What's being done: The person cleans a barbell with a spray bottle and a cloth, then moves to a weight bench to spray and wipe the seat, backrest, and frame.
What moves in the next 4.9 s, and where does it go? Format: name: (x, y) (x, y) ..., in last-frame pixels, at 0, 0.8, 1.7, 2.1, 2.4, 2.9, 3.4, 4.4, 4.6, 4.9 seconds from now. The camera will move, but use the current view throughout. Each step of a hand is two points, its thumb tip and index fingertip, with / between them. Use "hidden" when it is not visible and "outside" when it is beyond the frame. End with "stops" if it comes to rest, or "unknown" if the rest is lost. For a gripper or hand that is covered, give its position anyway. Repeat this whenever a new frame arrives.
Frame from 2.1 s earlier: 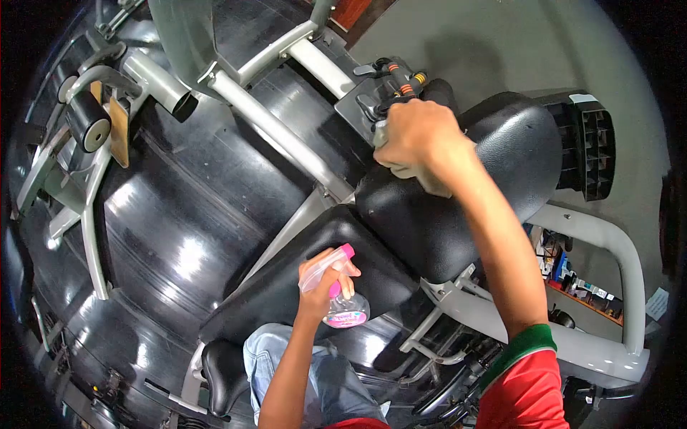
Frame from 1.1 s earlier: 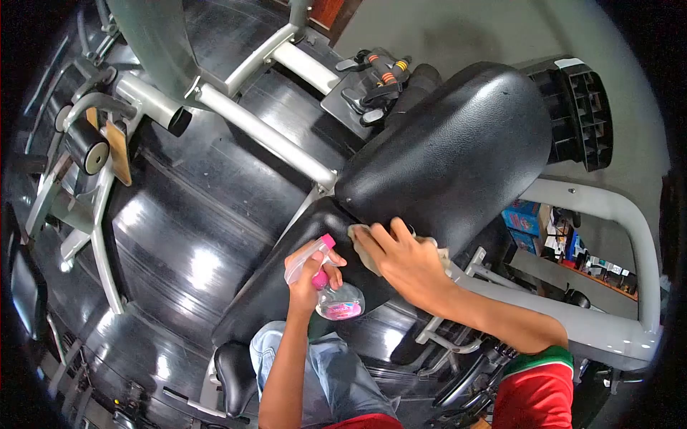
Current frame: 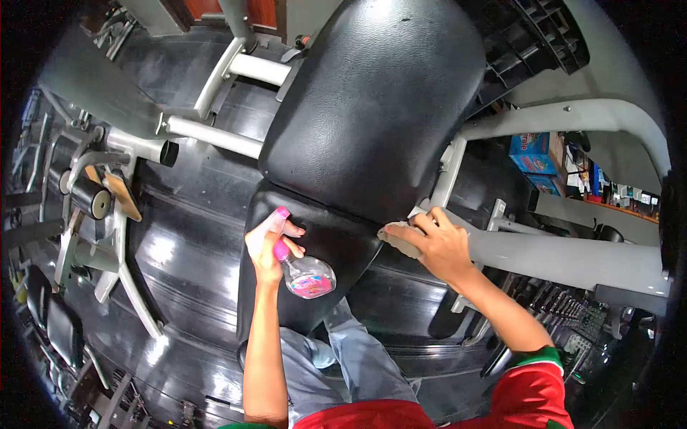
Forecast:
clear spray bottle with pink trigger: (299, 267) (302, 269) (309, 292) (302, 283) (301, 284) (298, 284) (297, 284) (295, 285) (295, 294) (279, 297)
beige cleaning cloth: (410, 236) (378, 271) (380, 297) (366, 261) (395, 254) (377, 264) (349, 254) (348, 234) (337, 230) (346, 244)
left hand: (275, 224)/(291, 213) (269, 215)/(284, 204) (321, 238)/(329, 238) (298, 219)/(316, 239) (304, 223)/(313, 246) (308, 228)/(314, 246) (307, 228)/(315, 247) (299, 226)/(315, 248) (278, 236)/(306, 259) (244, 250)/(276, 266)
right hand: (412, 239)/(390, 227) (384, 249)/(384, 235) (391, 290)/(401, 268) (355, 267)/(367, 248) (387, 248)/(399, 236) (368, 269)/(380, 255) (340, 263)/(341, 249) (345, 239)/(344, 217) (338, 245)/(331, 226) (352, 261)/(337, 243)

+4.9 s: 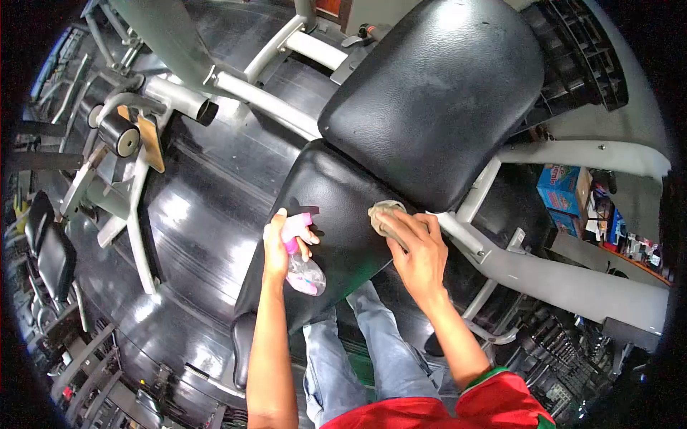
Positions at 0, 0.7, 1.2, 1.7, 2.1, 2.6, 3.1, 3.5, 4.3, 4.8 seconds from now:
clear spray bottle with pink trigger: (302, 265) (288, 264) (287, 265) (287, 265) (286, 265) (285, 266) (287, 264) (290, 266) (296, 269) (325, 281)
beige cleaning cloth: (389, 221) (369, 197) (346, 200) (307, 157) (302, 166) (296, 176) (310, 178) (348, 187) (346, 230) (378, 232)
left hand: (277, 207)/(306, 233) (278, 202)/(303, 229) (278, 203)/(303, 229) (277, 202)/(301, 229) (278, 203)/(303, 227) (282, 205)/(304, 226) (283, 205)/(304, 228) (277, 201)/(300, 229) (287, 210)/(302, 229) (315, 222)/(330, 239)
right hand: (390, 240)/(381, 217) (369, 208)/(369, 178) (350, 221)/(339, 194) (301, 165)/(294, 149) (310, 180)/(292, 167) (298, 196)/(285, 189) (311, 201)/(299, 180) (348, 201)/(343, 181) (342, 245)/(338, 227) (371, 246)/(369, 230)

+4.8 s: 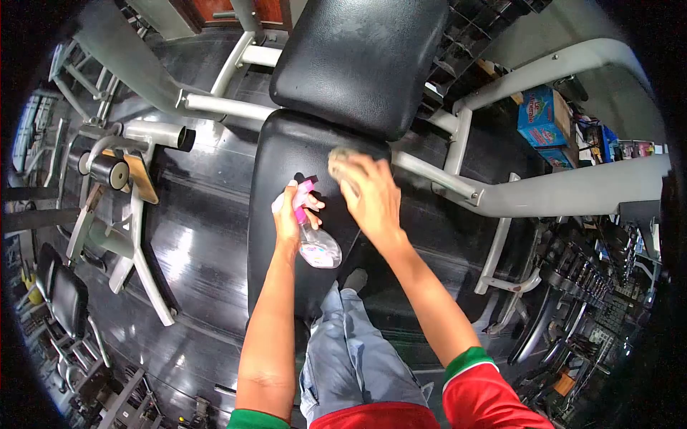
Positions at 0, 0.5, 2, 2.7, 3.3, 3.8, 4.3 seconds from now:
clear spray bottle with pink trigger: (313, 237) (312, 236) (310, 240) (310, 240) (309, 241) (284, 254) (282, 253)
beige cleaning cloth: (346, 168) (366, 162) (378, 209) (361, 221) (351, 194) (354, 180) (331, 178)
left hand: (290, 180)/(309, 196) (288, 181)/(309, 202) (297, 187)/(305, 199) (296, 184)/(309, 201) (301, 188)/(314, 196) (264, 201)/(285, 213) (257, 200)/(284, 214)
right hand: (345, 185)/(337, 168) (363, 174)/(363, 155) (384, 190)/(390, 183) (348, 228)/(359, 212) (345, 204)/(349, 190) (352, 183)/(351, 169) (334, 188)/(326, 174)

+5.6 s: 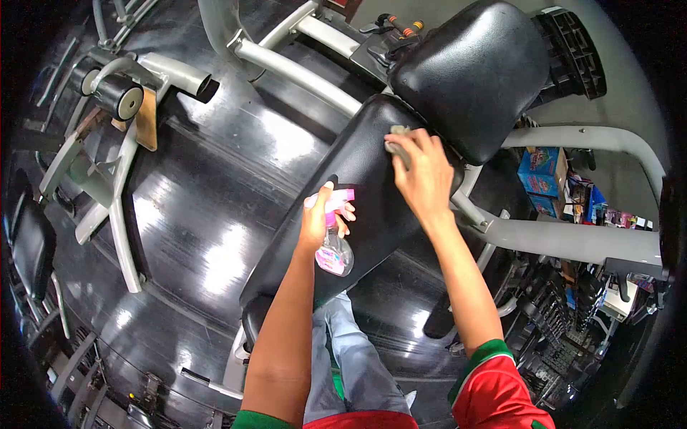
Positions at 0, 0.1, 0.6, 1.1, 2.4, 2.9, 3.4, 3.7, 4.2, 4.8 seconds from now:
clear spray bottle with pink trigger: (334, 243) (334, 243) (332, 243) (331, 244) (310, 271) (315, 271) (315, 271) (315, 270) (313, 273) (335, 283)
beige cleaning cloth: (400, 145) (381, 153) (381, 150) (350, 145) (334, 164) (338, 163) (362, 176) (337, 217) (366, 209) (386, 225)
left hand: (327, 181)/(347, 201) (327, 181)/(347, 201) (327, 183)/(349, 201) (326, 183)/(349, 202) (282, 221)/(307, 227) (278, 229)/(309, 238) (279, 229)/(309, 241) (283, 229)/(309, 241) (295, 230)/(309, 239) (320, 243)/(334, 250)
right hand: (400, 158)/(393, 139) (381, 173)/(372, 155) (390, 171)/(375, 153) (356, 154)/(345, 147) (324, 170)/(322, 158) (343, 175)/(330, 164) (367, 195)/(353, 180) (341, 236)/(326, 222) (363, 228)/(358, 210) (383, 243)/(380, 227)

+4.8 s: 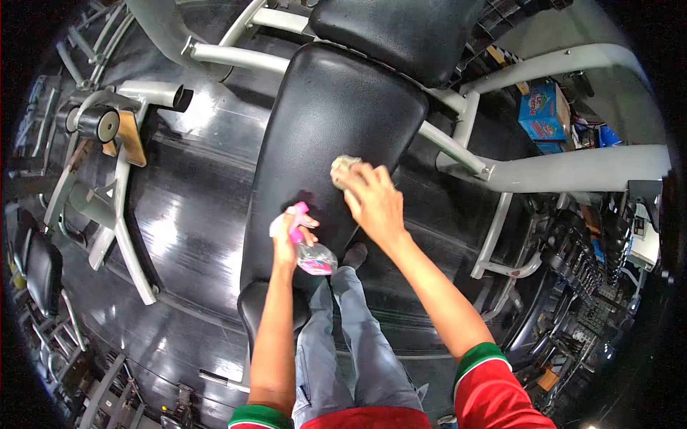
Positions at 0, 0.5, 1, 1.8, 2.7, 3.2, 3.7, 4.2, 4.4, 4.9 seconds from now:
clear spray bottle with pink trigger: (310, 250) (329, 252) (329, 252) (329, 252) (329, 250) (320, 269) (306, 277) (298, 273) (295, 268) (280, 267)
beige cleaning cloth: (347, 173) (379, 173) (398, 193) (391, 193) (350, 243) (369, 251) (359, 215) (359, 212) (322, 237) (319, 218)
left hand: (284, 208)/(305, 215) (318, 207)/(334, 228) (311, 201)/(330, 218) (305, 199)/(325, 218) (309, 200)/(327, 221) (333, 229)/(329, 244) (309, 239)/(313, 242) (291, 246)/(293, 235) (286, 239)/(289, 229) (254, 223)/(272, 229)
right hand: (349, 195)/(338, 176) (377, 189)/(371, 170) (401, 187)/(407, 174) (400, 170)/(401, 163) (360, 230)/(360, 222) (380, 237)/(392, 223) (349, 223)/(363, 210) (356, 221)/(357, 207) (327, 251)/(322, 237) (322, 232)/(317, 216)

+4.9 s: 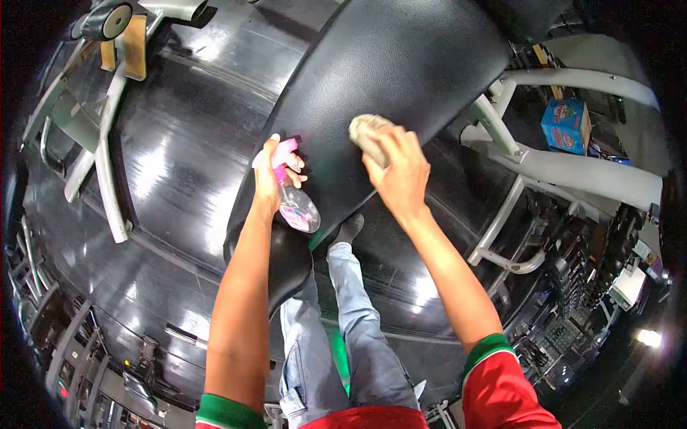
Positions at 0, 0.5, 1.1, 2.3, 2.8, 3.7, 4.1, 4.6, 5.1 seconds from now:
clear spray bottle with pink trigger: (294, 198) (291, 198) (288, 196) (286, 196) (282, 195) (286, 201) (272, 244) (281, 259) (289, 252)
beige cleaning cloth: (370, 137) (378, 97) (338, 95) (287, 80) (295, 72) (264, 124) (283, 98) (274, 146) (303, 128)
left hand: (274, 134)/(294, 149) (268, 138)/(291, 157) (266, 137)/(290, 161) (272, 141)/(296, 163) (274, 142)/(295, 165) (279, 144)/(301, 158) (237, 188)/(265, 188) (244, 212)/(265, 207) (253, 194)/(278, 204)
right hand: (368, 158)/(370, 133) (376, 114)/(379, 90) (342, 116)/(340, 91) (291, 87)/(289, 75) (291, 67)/(294, 60) (260, 128)/(267, 113) (285, 108)/(275, 96) (286, 162)/(269, 143) (304, 141)/(300, 116)

